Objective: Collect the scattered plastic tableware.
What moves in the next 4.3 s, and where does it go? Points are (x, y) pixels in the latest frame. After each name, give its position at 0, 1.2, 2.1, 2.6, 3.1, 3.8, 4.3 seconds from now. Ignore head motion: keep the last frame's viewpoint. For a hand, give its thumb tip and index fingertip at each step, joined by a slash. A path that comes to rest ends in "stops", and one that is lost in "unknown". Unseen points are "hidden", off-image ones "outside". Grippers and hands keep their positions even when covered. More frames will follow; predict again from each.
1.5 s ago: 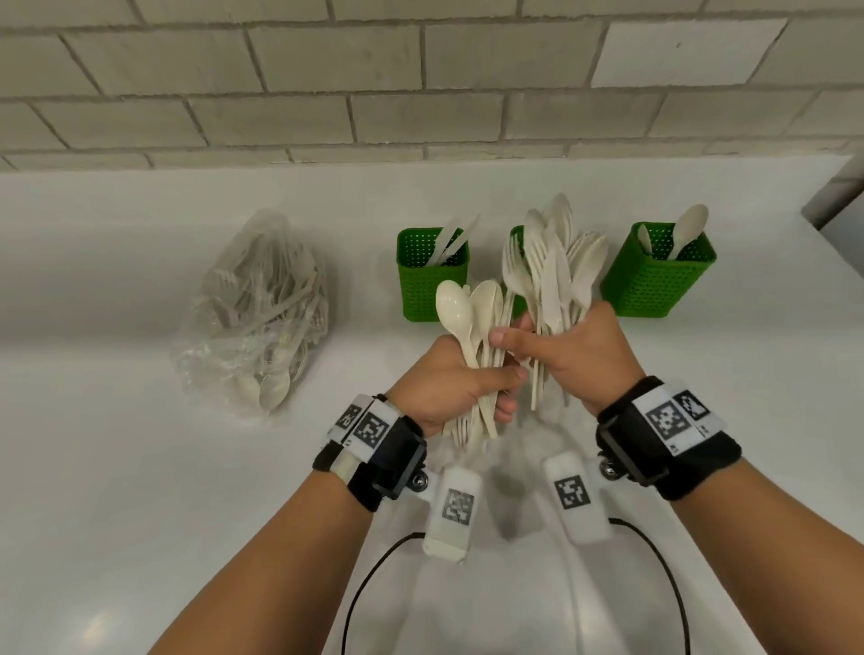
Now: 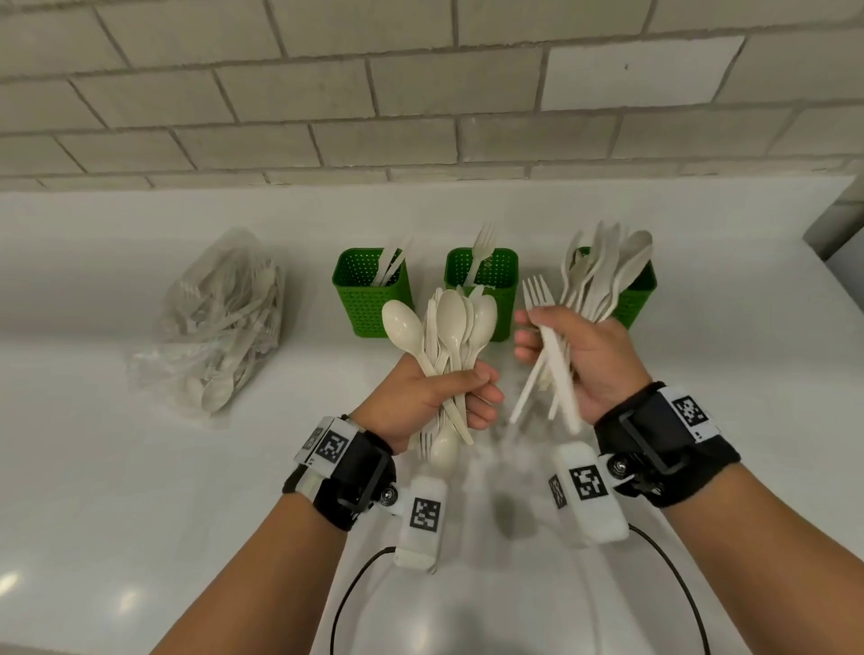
bunch of white plastic cutlery: (445, 354) (440, 368) (412, 357) (390, 350) (385, 354) (398, 340) (423, 332)
bunch of mixed white plastic cutlery: (587, 304) (531, 316) (482, 338) (480, 331) (512, 305) (482, 295) (484, 287)
left hand: (487, 371)/(494, 378) (483, 390)/(491, 388) (452, 362)/(453, 347) (427, 346)/(433, 328) (426, 356)/(446, 347) (431, 343)/(441, 340) (444, 349)/(443, 363)
right hand: (526, 315)/(523, 322) (479, 354)/(484, 326) (451, 391)/(452, 378) (442, 381)/(444, 365) (458, 334)/(459, 330) (427, 322)/(434, 321) (425, 347)/(437, 299)

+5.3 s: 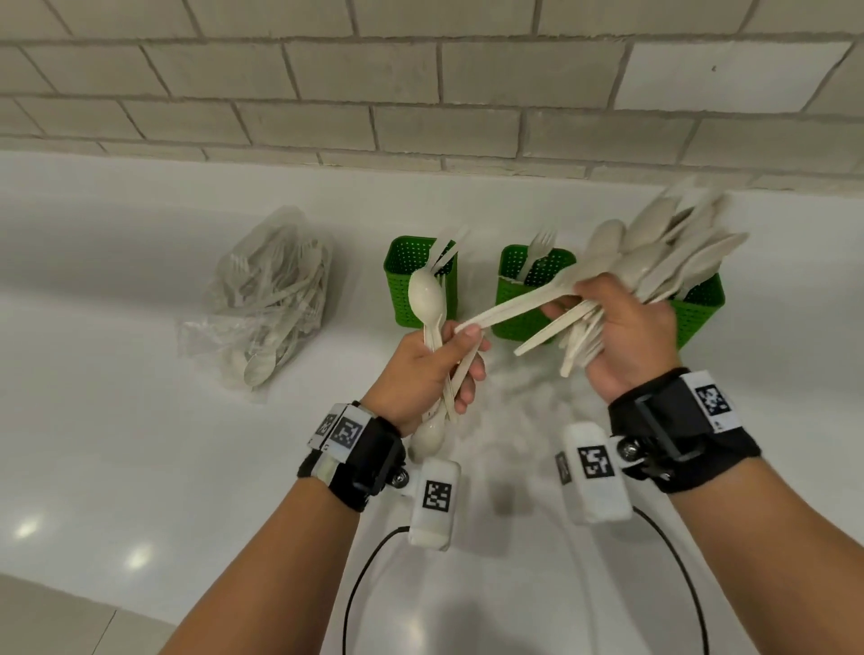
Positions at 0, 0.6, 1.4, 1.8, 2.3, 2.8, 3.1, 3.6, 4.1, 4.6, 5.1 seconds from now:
bunch of white plastic cutlery: (435, 344) (387, 312) (393, 320) (382, 325) (474, 352) (476, 336) (473, 346) (490, 357) (486, 353) (432, 316) (440, 347)
bunch of mixed white plastic cutlery: (632, 277) (541, 349) (514, 346) (547, 347) (551, 319) (559, 287) (551, 296) (532, 344) hidden hidden hidden
left hand: (475, 326)/(486, 350) (363, 257)/(390, 275) (388, 268)/(410, 288) (370, 270)/(393, 285) (493, 354)/(494, 382) (533, 394)/(530, 331) (526, 395)/(522, 339) (522, 411)/(494, 355) (502, 380)/(499, 339) (470, 347)/(480, 320) (491, 397)/(499, 340)
right hand: (573, 284)/(586, 269) (506, 385)/(503, 347) (472, 376)/(465, 359) (513, 375)/(504, 352) (526, 370)/(518, 348) (491, 342)/(505, 309) (482, 350)/(492, 306) (476, 390)/(471, 353) (448, 403)/(464, 348) (436, 384)/(466, 309) (447, 347)/(476, 264)

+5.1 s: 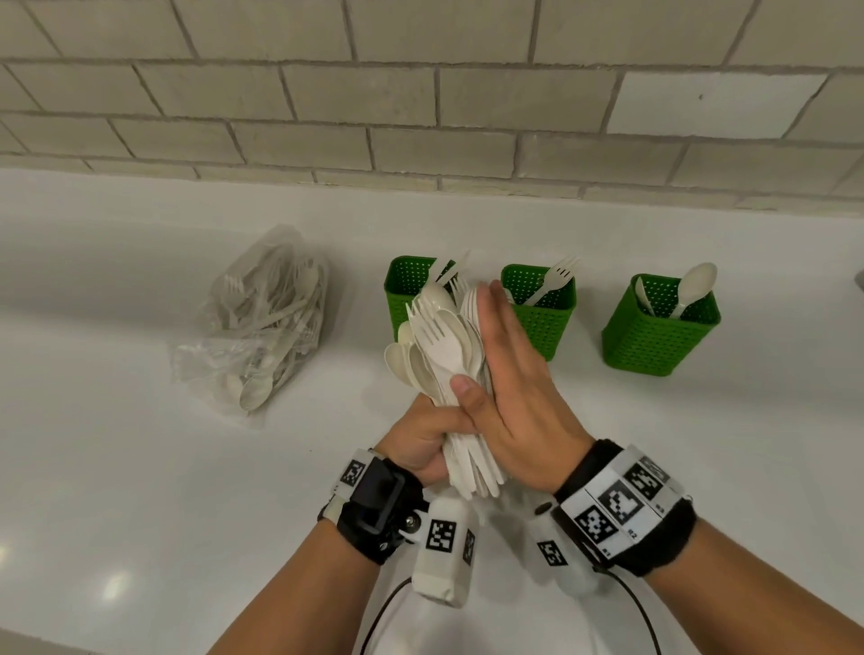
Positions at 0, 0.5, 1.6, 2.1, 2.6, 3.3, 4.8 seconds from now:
bunch of white plastic cutlery: (448, 371) (433, 366) (387, 351) (371, 352) (350, 353) (334, 349) (372, 357)
white plastic knife: hidden hidden hidden hidden (428, 383) (452, 399) hidden
left hand: (501, 421)/(506, 363) (480, 381)/(496, 353) (424, 357)/(424, 338) (410, 345)/(402, 336) (380, 332)/(382, 324) (352, 340)/(369, 318) (416, 368)/(429, 345)
right hand: (457, 373)/(483, 288) (456, 378)/(470, 323) (391, 405)/(417, 389) (425, 411)/(430, 407) (405, 411)/(398, 405) (427, 414)/(446, 453) (402, 382)/(410, 375)

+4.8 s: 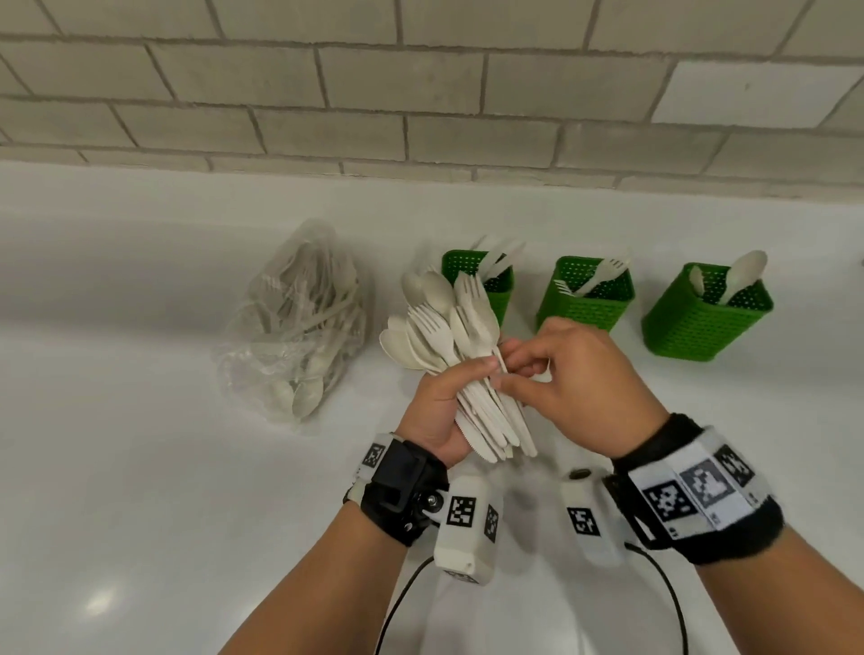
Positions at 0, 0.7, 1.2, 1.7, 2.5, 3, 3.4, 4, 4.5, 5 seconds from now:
bunch of white plastic cutlery: (459, 358) (550, 366) (563, 357) (562, 351) (487, 362) (306, 351) (218, 330) (248, 321) (271, 289) (401, 301)
white plastic knife: hidden (400, 268) (400, 268) (400, 268) (400, 268) (400, 268) (394, 262) (384, 250) (373, 236) (450, 277)
white plastic knife: hidden (432, 298) (432, 298) (432, 298) (432, 298) (432, 298) (422, 295) (405, 290) (388, 285) (507, 316)
pair of white plastic forks: hidden (606, 362) (640, 365) (698, 282) (593, 271) stops
left hand: (510, 368)/(517, 343) (600, 370)/(601, 354) (619, 356)/(615, 342) (607, 357)/(601, 333) (526, 360)/(514, 333) (344, 347)/(354, 328) (248, 330)/(292, 324) (279, 317)/(305, 309) (320, 290)/(336, 281) (452, 321)/(442, 308)
right hand: (492, 382)/(497, 375) (613, 369)/(620, 388) (648, 368)/(663, 385) (713, 283)/(719, 297) (648, 226)/(653, 203) (385, 349)/(387, 320) (371, 258)/(431, 247) (390, 277)/(390, 277) (376, 259)/(369, 265) (510, 292)/(530, 249)

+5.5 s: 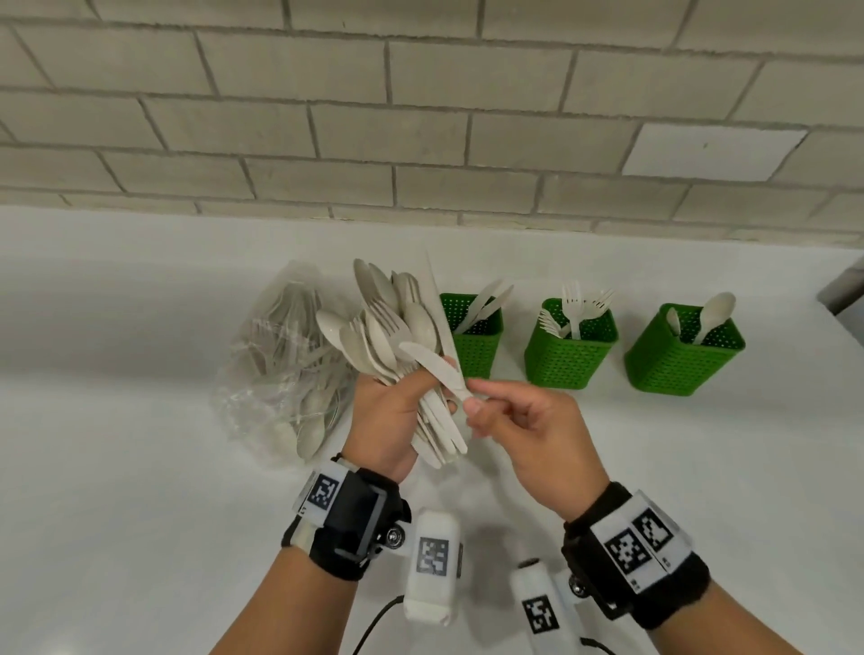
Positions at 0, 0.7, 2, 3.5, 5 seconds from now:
bunch of white plastic cutlery: (402, 358) (369, 359) (577, 408) (637, 365) (545, 386)
white plastic knife: (437, 313) (488, 292) hidden hidden hidden
white plastic knife: (452, 381) (496, 292) hidden hidden hidden
white plastic spoon: hidden hidden (666, 431) (743, 314) (710, 317)
left hand: (460, 370)/(446, 358) (424, 373)/(418, 346) (627, 424)/(622, 404) (691, 388)/(679, 371) (583, 383)/(571, 370)
right hand: (470, 405)/(463, 383) (482, 297)/(492, 310) (646, 387)/(646, 377) (723, 297)/(732, 296) (590, 377)/(575, 368)

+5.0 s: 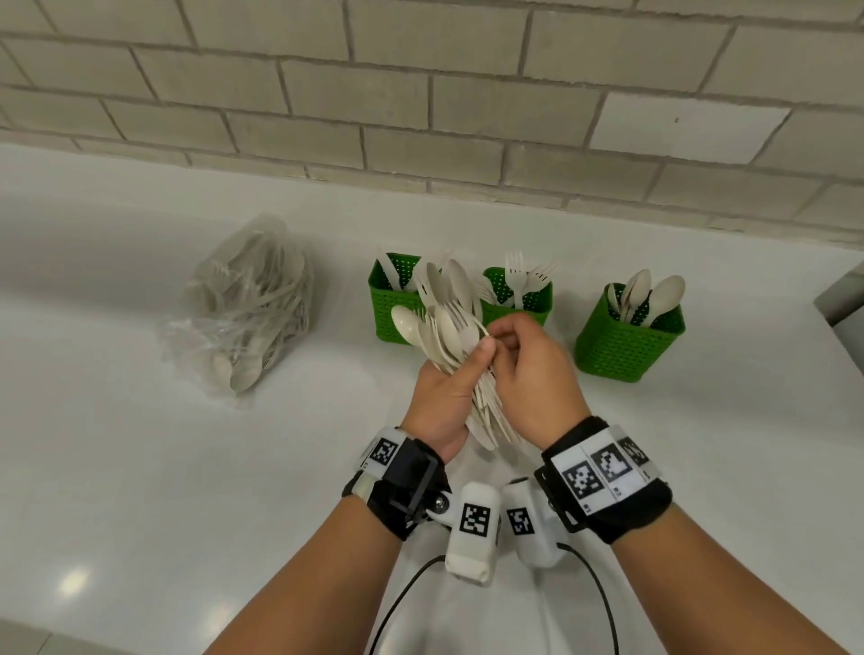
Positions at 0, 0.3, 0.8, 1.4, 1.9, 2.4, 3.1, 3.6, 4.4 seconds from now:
bunch of white plastic cutlery: (456, 344) (453, 344) (441, 344) (430, 333) (421, 325) (435, 328) (413, 324) (420, 330) (437, 339)
pair of white plastic forks: hidden hidden (492, 374) (501, 365) (547, 264) (530, 281) hidden hidden hidden
white plastic fork: hidden hidden hidden hidden (453, 338) (470, 344) (540, 280) hidden hidden
white plastic spoon: hidden hidden hidden hidden hidden hidden (449, 318) (460, 319) (485, 319)
left hand: (485, 342)/(491, 334) (487, 341)/(489, 334) (480, 361)/(483, 347) (472, 379)/(465, 355) (452, 363)/(442, 358) (473, 366)/(468, 350) (452, 364)/(456, 343) (454, 369)/(455, 347) (470, 382)/(468, 373)
right hand: (497, 339)/(486, 329) (473, 384)/(465, 343) (483, 375)/(463, 350) (501, 377)/(490, 364) (536, 271)/(550, 258) (484, 323)/(489, 322) (540, 272)/(536, 263) (490, 300)/(482, 294) (459, 293)/(468, 326)

